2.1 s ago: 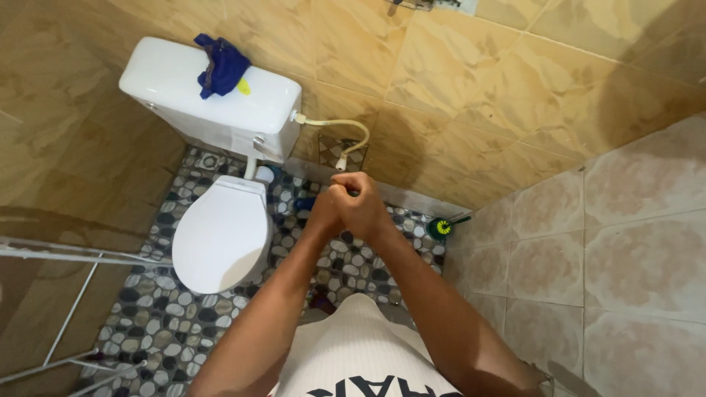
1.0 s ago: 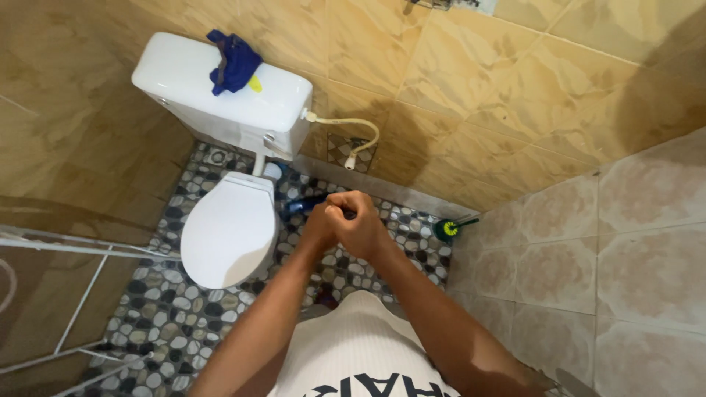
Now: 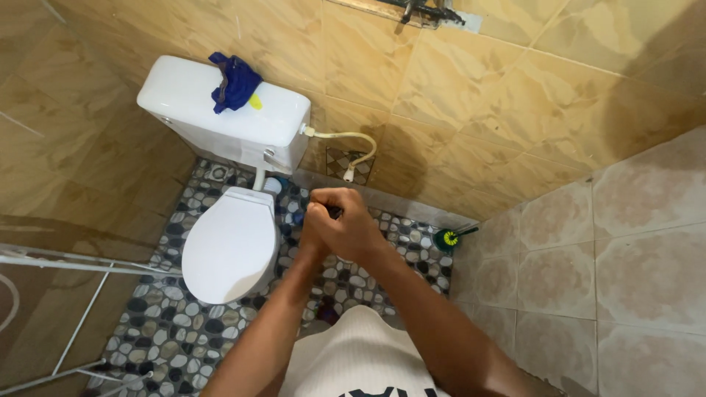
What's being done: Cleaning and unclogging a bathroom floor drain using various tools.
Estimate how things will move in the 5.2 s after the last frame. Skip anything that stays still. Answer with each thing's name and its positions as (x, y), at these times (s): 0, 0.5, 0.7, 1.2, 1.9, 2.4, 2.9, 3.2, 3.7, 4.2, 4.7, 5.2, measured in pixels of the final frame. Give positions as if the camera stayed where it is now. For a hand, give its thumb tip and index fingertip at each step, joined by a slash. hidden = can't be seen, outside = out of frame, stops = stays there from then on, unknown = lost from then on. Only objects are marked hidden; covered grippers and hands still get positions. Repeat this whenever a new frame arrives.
long-handled scrub brush with blue head: (325, 215) (324, 226) (329, 231) (326, 181) (343, 219) (361, 210) (386, 256) (394, 232) (407, 265) (436, 245) (432, 257) (454, 263)
left hand: (349, 216)/(340, 211) (350, 245)/(346, 231) (357, 246)/(349, 223) (351, 182)/(344, 170) (368, 205)/(369, 201) (388, 209)/(386, 199) (401, 249)/(408, 244) (423, 227)/(423, 221) (428, 257)/(434, 254) (452, 241)/(453, 239) (450, 248)/(452, 237) (477, 260)/(478, 257)
right hand: (312, 207)/(331, 217) (311, 228)/(328, 236) (308, 229)/(327, 241) (312, 158)/(324, 180) (321, 154)/(330, 182) (366, 180)/(370, 201) (380, 204)/(391, 231) (405, 209)/(420, 229) (417, 221)/(429, 242) (453, 204)/(461, 228) (444, 212)/(446, 226) (475, 216)/(473, 237)

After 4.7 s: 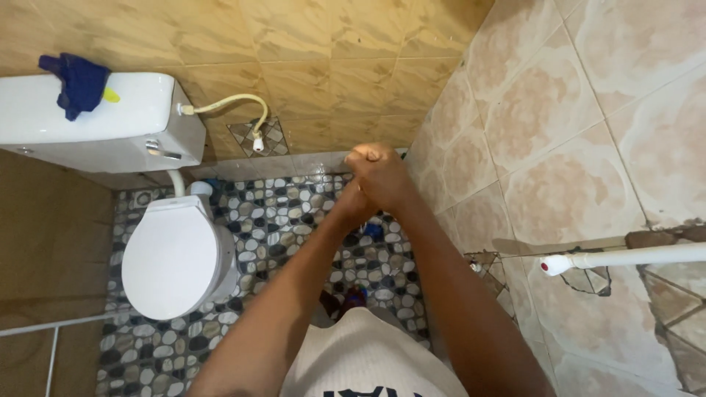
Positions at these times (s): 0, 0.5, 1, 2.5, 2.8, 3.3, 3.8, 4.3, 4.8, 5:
long-handled scrub brush with blue head: (370, 204) (381, 200) (392, 219) (459, 273) (454, 264) (466, 306) (469, 277) (468, 345) (465, 317) (450, 318)
left hand: (388, 190)/(389, 179) (407, 190)/(410, 187) (412, 203)/(416, 185) (461, 278)/(450, 277) (464, 268)/(452, 264) (470, 316)/(465, 313) (474, 277)/(473, 277) (479, 358)/(477, 356) (474, 317)/(466, 318) (455, 329)/(450, 320)
right hand: (352, 156)/(362, 169) (369, 147)/(377, 167) (380, 169)/(399, 188) (504, 252)/(498, 279) (507, 255)/(499, 288) (497, 268)/(512, 308) (513, 270)/(518, 308) (500, 298)/(511, 339) (526, 320)/(510, 351) (502, 327)/(496, 362)

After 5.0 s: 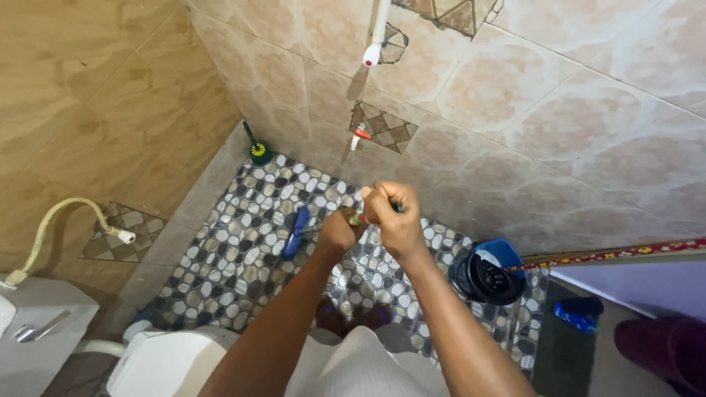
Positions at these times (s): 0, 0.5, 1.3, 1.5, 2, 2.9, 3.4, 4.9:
long-handled scrub brush with blue head: (349, 221) (408, 239) (390, 207) (393, 210) (425, 234) (423, 229) (462, 234) (477, 255)
left hand: (366, 221)/(359, 220) (427, 247)/(422, 245) (412, 219)/(402, 212) (408, 222)/(402, 216) (455, 232)/(458, 218) (445, 237)/(441, 234) (466, 243)/(458, 243) (485, 261)/(466, 264)
right hand: (367, 191)/(386, 216) (402, 196)/(425, 221) (414, 186)/(425, 208) (413, 199)/(429, 219) (437, 187)/(458, 212) (449, 199)/(456, 220) (484, 199)/(493, 219) (579, 226)/(545, 253)

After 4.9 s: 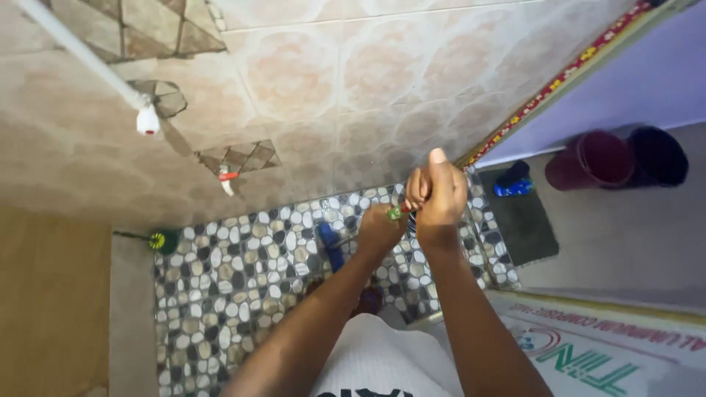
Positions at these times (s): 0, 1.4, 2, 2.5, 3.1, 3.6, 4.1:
long-handled scrub brush with blue head: (390, 214) (418, 278) (448, 262) (410, 223) (439, 251) (472, 282) (463, 295)
left hand: (406, 208)/(394, 218) (430, 278)/(422, 274) (468, 260)/(455, 259) (415, 227)/(412, 222) (443, 255)/(444, 253) (480, 298)/(464, 291) (462, 289)/(447, 285)
right hand: (441, 153)/(431, 191) (460, 241)/(453, 274) (504, 238)/(487, 263) (463, 208)/(443, 228) (479, 227)/(464, 246) (535, 251)/(518, 279) (548, 281)/(531, 298)

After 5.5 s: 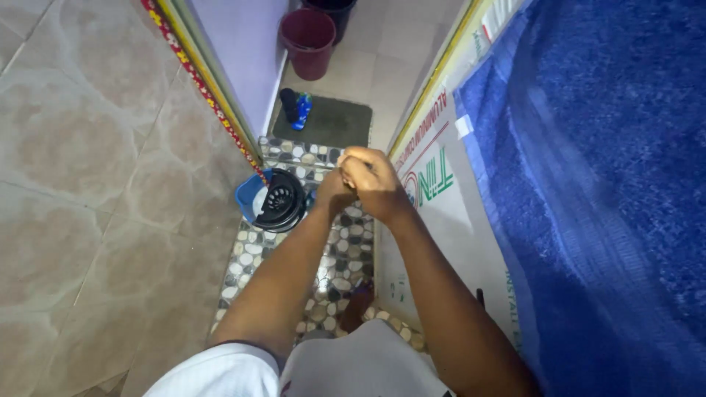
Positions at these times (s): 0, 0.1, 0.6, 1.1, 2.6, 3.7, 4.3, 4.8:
long-handled scrub brush with blue head: (345, 184) (344, 182) (359, 178) (339, 186) (343, 171) (301, 43) outside outside
left hand: (365, 185)/(357, 179) (357, 183)/(350, 179) (376, 178)/(368, 183) (352, 182)/(346, 178) (358, 177)/(355, 173) (332, 67)/(332, 69) outside/(288, 1) outside
right hand: (348, 166)/(344, 168) (345, 161)/(348, 176) (362, 142)/(371, 168) (343, 169)/(343, 184) (339, 137)/(344, 160) outside outside outside

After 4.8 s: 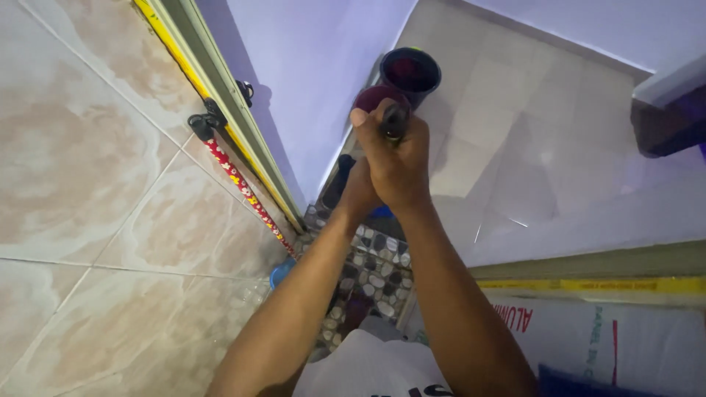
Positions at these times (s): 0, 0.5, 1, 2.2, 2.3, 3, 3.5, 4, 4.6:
long-handled scrub brush with blue head: (383, 160) (390, 125) (375, 122) (364, 131) (363, 131) (337, 123) (334, 108) (320, 118) (319, 127)
left hand: (405, 169)/(400, 153) (404, 129)/(396, 124) (388, 123)/(379, 120) (377, 117)/(361, 117) (376, 117)/(358, 111) (327, 96)/(332, 111) (320, 88)/(302, 85) (323, 94)/(319, 101) (319, 102)/(304, 102)
right hand: (358, 115)/(381, 147) (380, 89)/(390, 107) (360, 83)/(361, 83) (348, 102)/(348, 94) (344, 103)/(347, 96) (315, 95)/(320, 83) (313, 84)/(312, 64) (306, 91)/(309, 70) (316, 94)/(319, 70)

